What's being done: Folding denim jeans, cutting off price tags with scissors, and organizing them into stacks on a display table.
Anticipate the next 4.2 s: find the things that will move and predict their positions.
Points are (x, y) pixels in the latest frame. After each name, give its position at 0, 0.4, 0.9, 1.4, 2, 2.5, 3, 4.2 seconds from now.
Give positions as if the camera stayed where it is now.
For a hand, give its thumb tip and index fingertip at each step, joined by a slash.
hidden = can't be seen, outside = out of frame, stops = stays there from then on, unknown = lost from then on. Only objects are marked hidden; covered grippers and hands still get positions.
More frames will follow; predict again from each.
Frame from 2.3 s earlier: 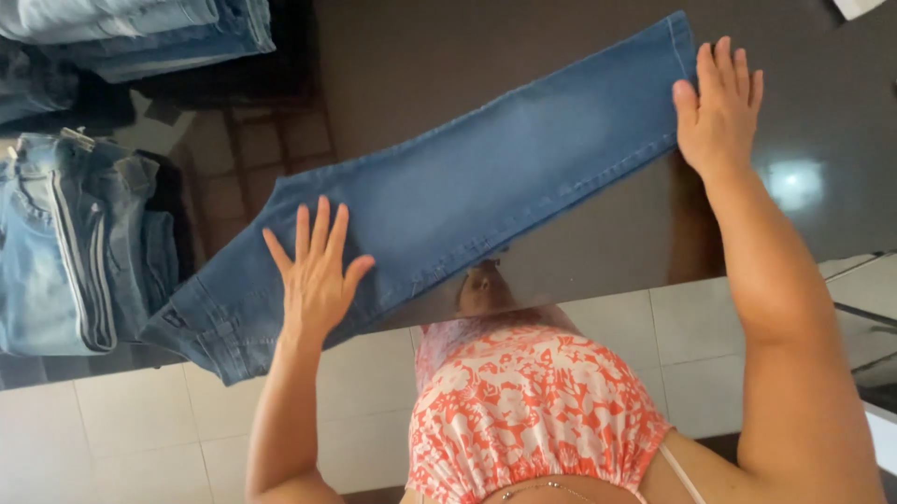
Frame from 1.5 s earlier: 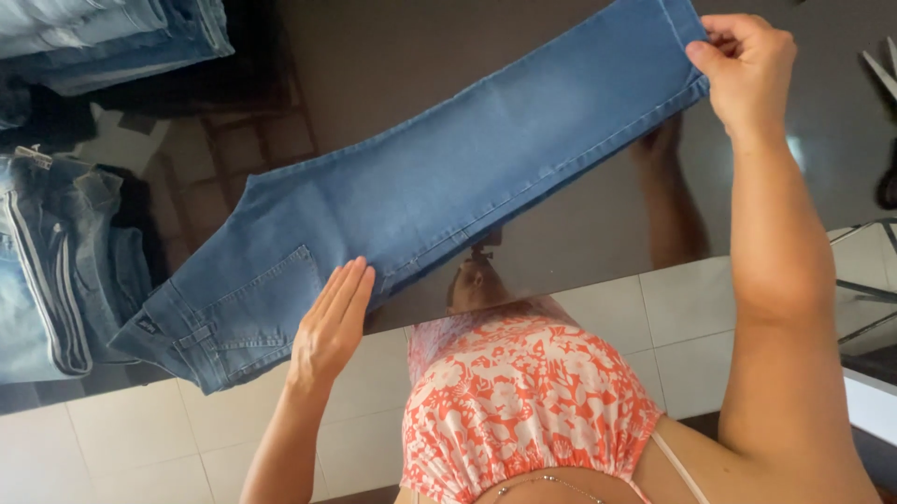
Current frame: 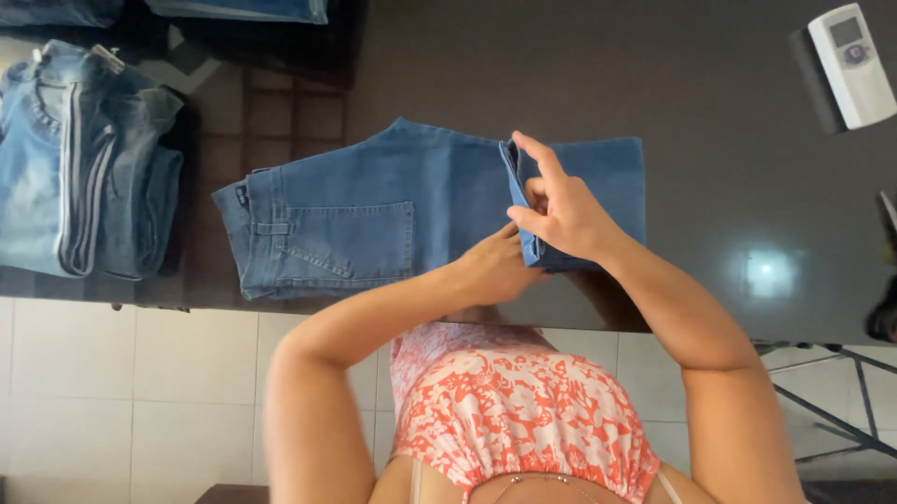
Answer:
plain blue jeans: (435, 210) (434, 204) (437, 202) (437, 202) (455, 203) (511, 201) (530, 201) (482, 194)
left hand: (547, 272)/(552, 253) (504, 228)/(505, 174) (471, 232)/(472, 187) (262, 272)/(189, 244) (395, 254)/(359, 159) (609, 204)/(617, 183) (501, 269)/(518, 198) (390, 276)/(399, 241)
right hand: (514, 216)/(514, 139) (512, 210)/(505, 184) (567, 189)/(588, 133) (479, 230)/(480, 180) (426, 262)/(414, 210) (483, 265)/(472, 241) (559, 330)/(531, 315) (503, 228)/(517, 194)

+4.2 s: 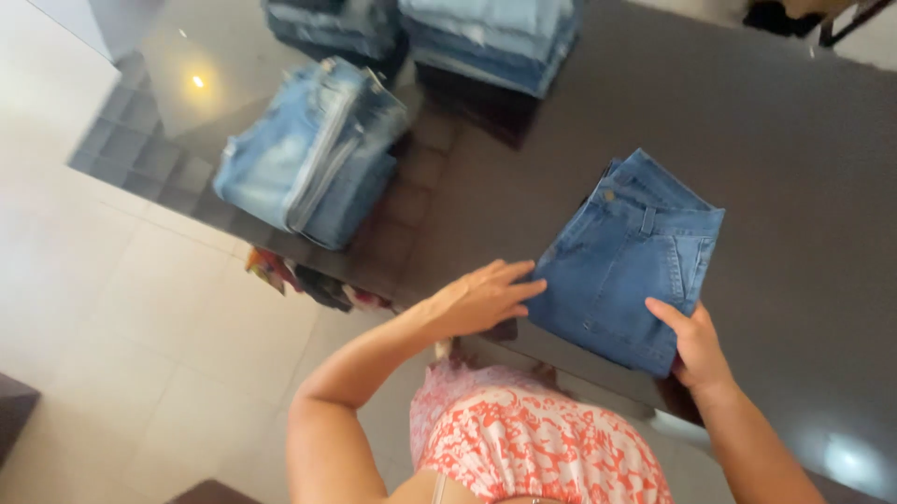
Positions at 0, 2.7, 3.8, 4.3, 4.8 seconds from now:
plain blue jeans: (628, 266) outside outside stops
black folded jeans: (325, 11) outside outside outside outside
left hand: (532, 312)/(550, 284) outside (330, 3)/outside (276, 2)/outside (322, 117)/(321, 63)
right hand: (644, 301)/(658, 276) outside outside outside (359, 118)/(379, 67)

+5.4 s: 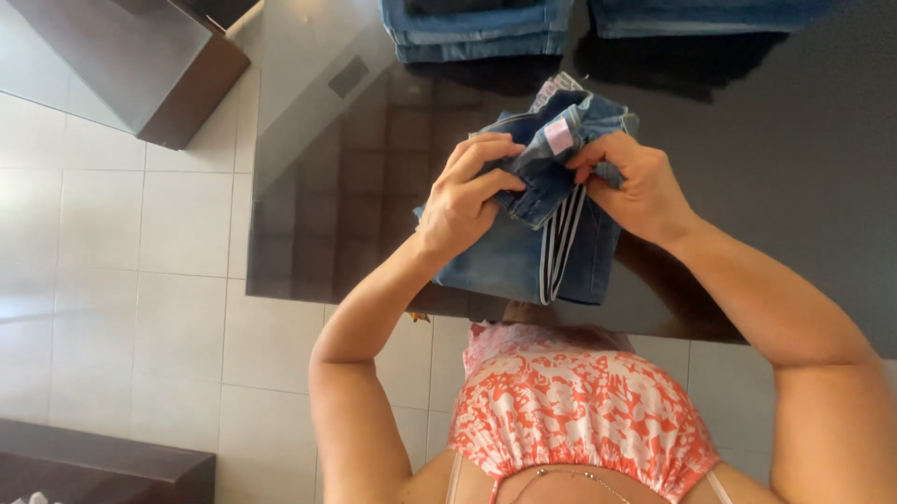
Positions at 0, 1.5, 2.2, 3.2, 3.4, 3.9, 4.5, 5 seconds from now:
blue jeans with white side stripes: (526, 217) (811, 267) (864, 241) outside (863, 229) (844, 209) (820, 242) (851, 253)
left hand: (492, 179)/(521, 188) (615, 274)/(649, 295) (731, 313)/(741, 249) (641, 253)/(657, 234) (625, 276)/(651, 252) (652, 291)/(674, 277) (709, 204)/(714, 184) (769, 273)/(740, 245)
right hand: (590, 178)/(573, 164) outside outside outside outside outside outside outside

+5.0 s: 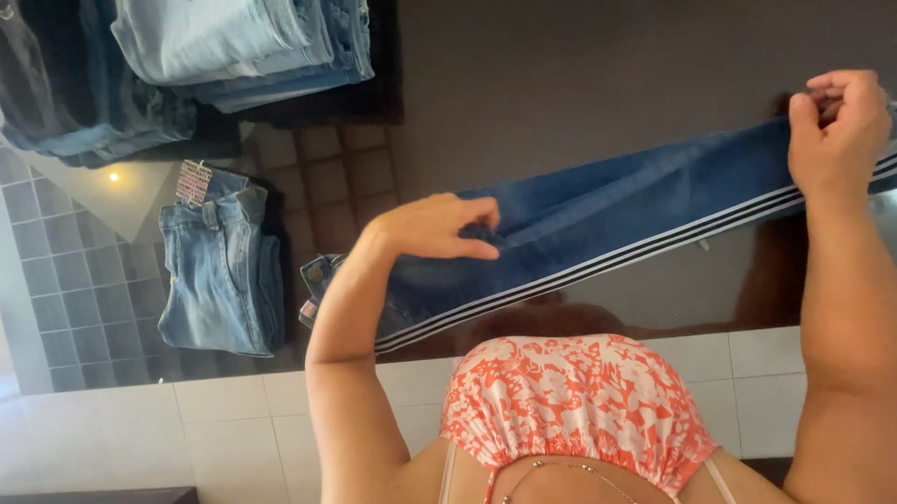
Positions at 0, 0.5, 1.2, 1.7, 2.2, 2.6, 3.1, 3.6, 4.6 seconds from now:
blue jeans with white side stripes: (582, 224) (578, 225) (573, 205) (573, 205) (553, 195) (552, 234) (550, 242) (542, 232) (440, 302)
left hand: (496, 256)/(490, 231) (458, 207)/(438, 182) (449, 257)/(428, 207) (441, 305)/(443, 265) (309, 283)/(293, 266) (300, 236)/(274, 203) (478, 273)/(475, 217) (343, 238)/(331, 207) (365, 217)/(387, 184)
right hand: (806, 95)/(815, 83) (741, 119)/(776, 120) (797, 116)/(875, 58) (790, 178)/(802, 112) (881, 118)/(866, 116) (882, 118)/(884, 87) (624, 211)/(636, 153) (775, 169)/(746, 120) (669, 157)/(691, 110)

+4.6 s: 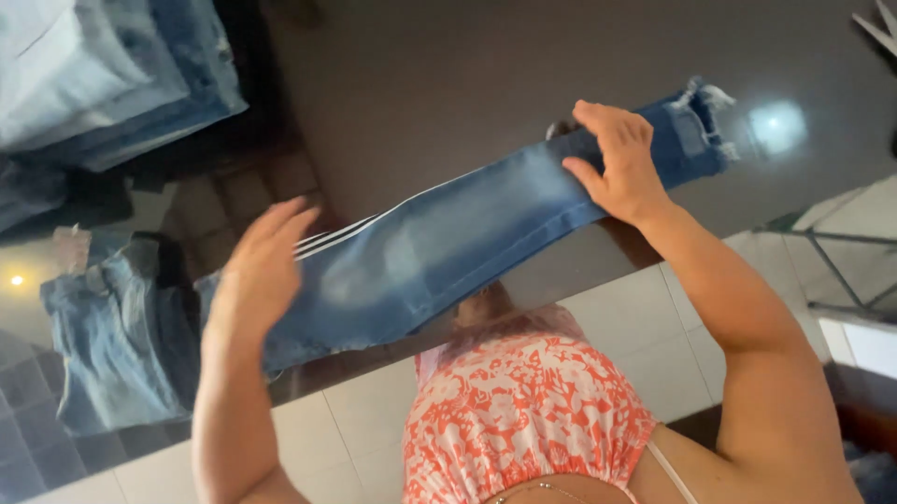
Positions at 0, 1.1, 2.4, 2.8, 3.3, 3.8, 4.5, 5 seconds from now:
scissors with black and red handles: (883, 35) (794, 100) (571, 192) (563, 204) (514, 227) (497, 232) stops
small white tag: (552, 132) (430, 193) (443, 232) (447, 229) (442, 232) (446, 231) (454, 230) (446, 218)
left hand: (290, 248)/(309, 212) (432, 195)/(426, 184) (436, 230)/(440, 223) (433, 226)/(442, 217) (444, 225)/(446, 223) (441, 223)/(450, 217) (450, 217)/(453, 222) (443, 225)/(456, 232)
right hand: (566, 157)/(575, 114) (783, 89)/(801, 121) (580, 256)/(570, 186) (592, 286)/(573, 208) (575, 271)/(526, 227) (554, 273)/(505, 241) (542, 270)/(499, 240) (541, 275)/(497, 242)

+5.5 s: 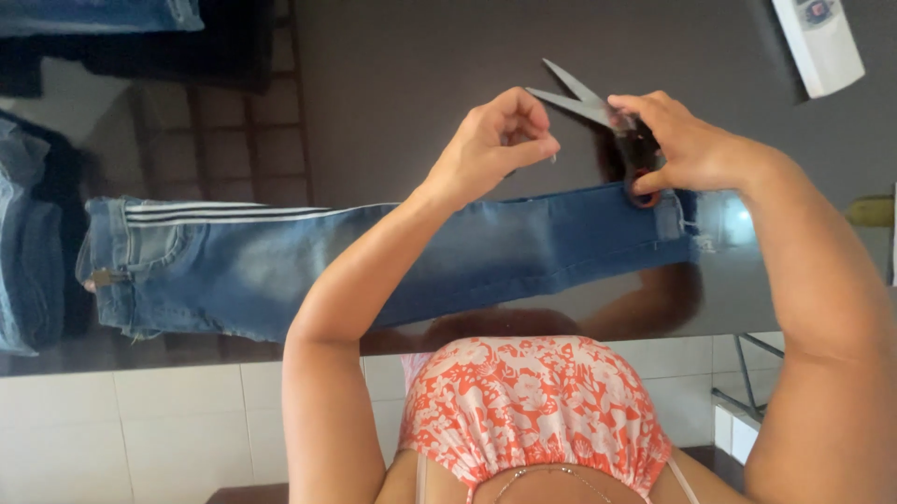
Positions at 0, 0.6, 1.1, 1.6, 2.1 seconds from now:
scissors with black and red handles: (611, 118) (600, 138) stops
left hand: (553, 150)/(544, 130) (548, 146)/(539, 129) (586, 206)/(597, 212) (556, 226)/(571, 224) (551, 218)/(570, 213)
right hand: (634, 197)/(618, 107) (563, 143)/(565, 146) (864, 84)/(856, 92) unknown

